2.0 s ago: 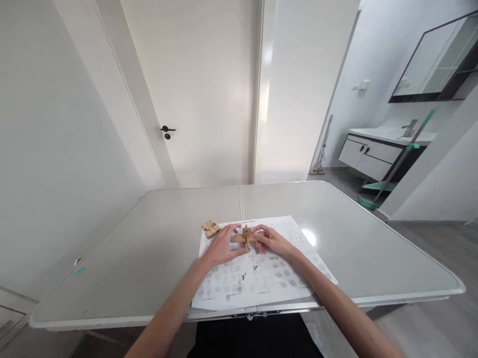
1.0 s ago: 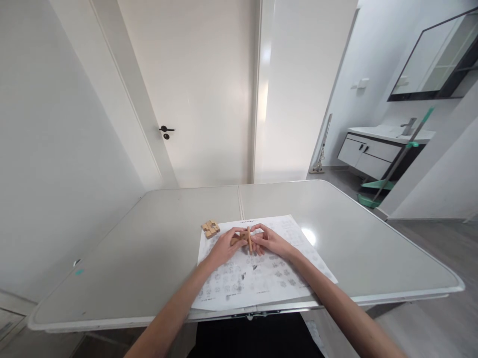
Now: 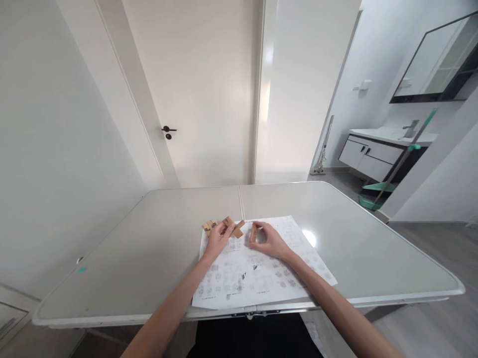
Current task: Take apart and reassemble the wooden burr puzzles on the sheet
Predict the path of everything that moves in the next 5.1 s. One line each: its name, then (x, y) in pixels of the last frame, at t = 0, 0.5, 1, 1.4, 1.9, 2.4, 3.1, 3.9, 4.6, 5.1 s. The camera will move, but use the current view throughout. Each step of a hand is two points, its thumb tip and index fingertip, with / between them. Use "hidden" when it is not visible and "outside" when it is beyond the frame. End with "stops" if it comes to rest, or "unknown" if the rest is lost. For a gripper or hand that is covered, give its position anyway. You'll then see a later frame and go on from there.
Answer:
flat brown notched wooden piece: (232, 227) (233, 232) (235, 235) (235, 238) (236, 238) (237, 245) (237, 242) (237, 241) (236, 245) (231, 238)
flat brown notched wooden piece: (239, 227) (249, 239) (249, 236) (248, 237) (248, 233) (250, 240) (246, 239) (244, 241) (243, 242) (238, 233)
flat brown slotted wooden piece: (253, 234) (244, 234) (254, 237) (253, 236) (255, 234) (257, 236) (256, 234) (252, 239) (250, 239) (247, 237)
left hand: (235, 224)/(236, 227) (241, 229)/(240, 235) (244, 233)/(242, 239) (245, 233)/(240, 241) (243, 230)/(239, 239) (240, 232)/(231, 241) (235, 236)/(234, 233) (239, 238)/(241, 234) (249, 251)/(251, 235) (242, 241)/(236, 224)
right hand: (250, 244)/(252, 224) (247, 254)/(252, 217) (251, 250)/(249, 224) (253, 251)/(249, 225) (252, 248)/(252, 222) (252, 251)/(253, 227) (252, 247)/(255, 224) (249, 252)/(248, 229) (249, 248)/(247, 229) (251, 245)/(245, 231)

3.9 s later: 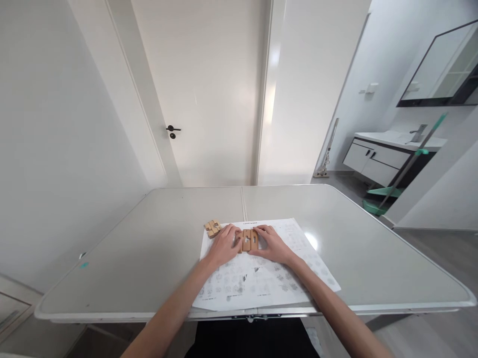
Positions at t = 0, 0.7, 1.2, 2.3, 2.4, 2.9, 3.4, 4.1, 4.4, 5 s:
flat brown notched wooden piece: (239, 241) (238, 245) (233, 237) (230, 242) (230, 242) (227, 238) (223, 232) stops
flat brown notched wooden piece: (246, 241) (245, 242) (240, 233) (236, 238) (237, 238) (233, 235) (231, 230) stops
flat brown slotted wooden piece: (254, 240) (252, 239) (250, 237) (244, 236) (244, 237) (240, 231) stops
left hand: (241, 238)/(243, 234) (250, 252)/(253, 235) (244, 241)/(239, 224) (247, 246)/(239, 228) (248, 249)/(241, 229) (242, 240)/(238, 226) (242, 240)/(239, 246) (242, 243)/(235, 252) stops
right hand: (251, 253)/(251, 229) (251, 248)/(249, 229) (252, 246)/(247, 231) (255, 242)/(244, 236) (256, 242)/(243, 237) (256, 245)/(245, 236) (261, 239)/(254, 242) stops

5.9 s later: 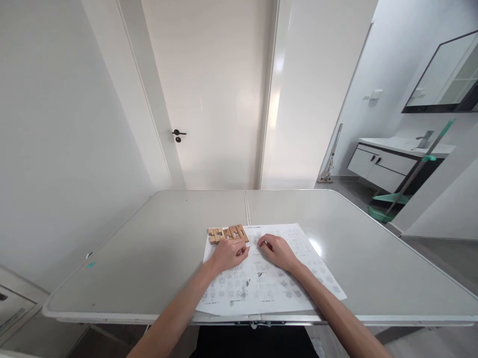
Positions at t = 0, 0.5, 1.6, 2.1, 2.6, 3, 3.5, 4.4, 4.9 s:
light wooden burr puzzle: (215, 235) (215, 235) hidden hidden hidden (215, 230) (217, 231) (219, 230) (234, 231)
left hand: (247, 247)/(239, 256) (247, 247)/(239, 256) (233, 229)/(232, 233) (222, 226)/(219, 224) (220, 226)/(217, 219) (224, 232)/(219, 225) (223, 239)/(220, 226) (226, 237)/(221, 224) (241, 241)/(236, 225)
right hand: (265, 244)/(259, 247) (265, 244)/(259, 247) (265, 244)/(259, 247) (265, 244)/(259, 247) (265, 244)/(259, 247) (266, 244)/(259, 247) (266, 244)/(260, 247) (267, 244)/(260, 246) (262, 234)/(255, 234)

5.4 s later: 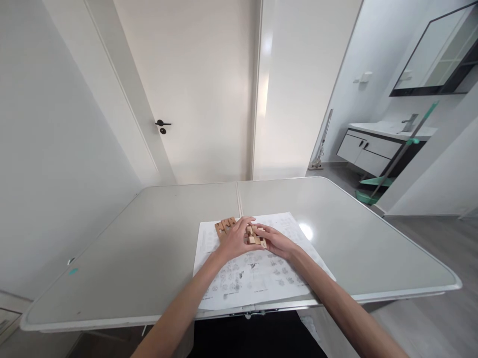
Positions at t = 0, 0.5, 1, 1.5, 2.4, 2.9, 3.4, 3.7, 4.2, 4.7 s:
light wooden burr puzzle: (255, 237) (255, 230) (249, 229) stops
left hand: (265, 249)/(259, 222) (256, 239)/(248, 218) stops
right hand: (256, 228)/(249, 229) (260, 220)/(256, 227) (261, 220)/(260, 227) (260, 222)/(258, 228) (257, 224)/(257, 230) (258, 225)/(261, 223) (268, 215)/(262, 216) (270, 213)/(262, 226) (266, 216)/(261, 220) (266, 217)/(260, 219)

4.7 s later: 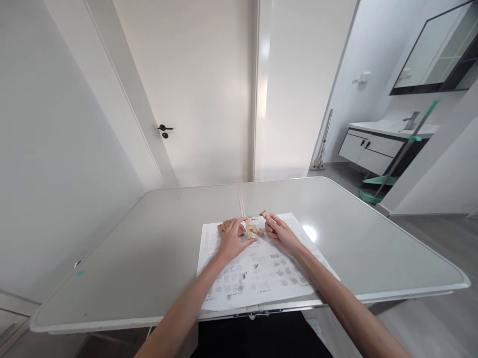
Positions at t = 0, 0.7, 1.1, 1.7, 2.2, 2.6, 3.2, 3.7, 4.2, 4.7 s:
light wooden burr puzzle: (252, 230) (252, 229) (250, 229) (251, 231) (252, 232) (251, 233) (250, 233) (244, 227) (241, 226) (247, 225)
left hand: (256, 240)/(249, 221) (256, 240)/(249, 221) (256, 239)/(249, 222) (259, 245)/(254, 225) (261, 245)/(253, 226) (261, 246)/(253, 227) (261, 246)/(252, 228) (254, 232)/(243, 222) stops
right hand: (268, 217)/(261, 219) (263, 222)/(260, 225) (258, 230)/(256, 226) (257, 231)/(257, 228) (257, 229)/(257, 228) (256, 229)/(256, 230) (256, 229)/(255, 228) (260, 225)/(261, 226) (262, 222)/(262, 223) (258, 227)/(257, 226)

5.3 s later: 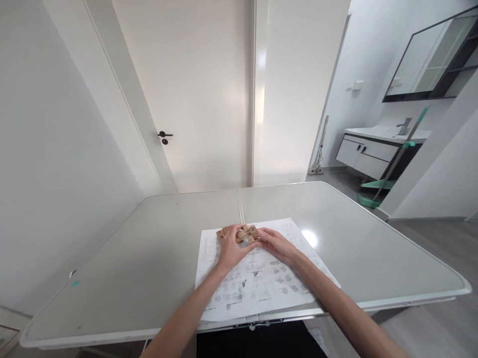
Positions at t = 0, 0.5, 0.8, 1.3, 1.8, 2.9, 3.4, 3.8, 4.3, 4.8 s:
light wooden burr puzzle: (249, 234) (250, 237) (250, 237) (250, 236) (251, 238) (266, 223) (283, 220) stops
flat brown notched wooden piece: (220, 235) (220, 235) (220, 235) (220, 235) (220, 235) (220, 235) (224, 238) (227, 241) (231, 244) (226, 240)
flat brown notched wooden piece: (226, 231) (226, 231) (226, 231) (226, 231) (226, 231) hidden (231, 238) (232, 239) (239, 242) (237, 243)
flat brown slotted wooden piece: (232, 229) (232, 229) (232, 229) (232, 229) (232, 229) (232, 229) (234, 235) (237, 236) (248, 241) (240, 244)
left hand: (258, 243)/(247, 228) (259, 249)/(251, 230) (259, 249)/(250, 230) (260, 247)/(251, 230) (259, 247)/(252, 230) (250, 239)/(244, 224) (242, 245)/(234, 225) (244, 246)/(237, 225) (241, 258)/(237, 227) (229, 251)/(228, 230)
right hand: (258, 230)/(251, 234) (257, 234)/(252, 234) (257, 235)/(252, 234) (258, 232)/(251, 232) (257, 233)/(257, 239) (272, 219)/(271, 227) (288, 216)/(290, 222) (287, 216)/(290, 215) (255, 244)/(253, 233) (251, 257)/(247, 233)

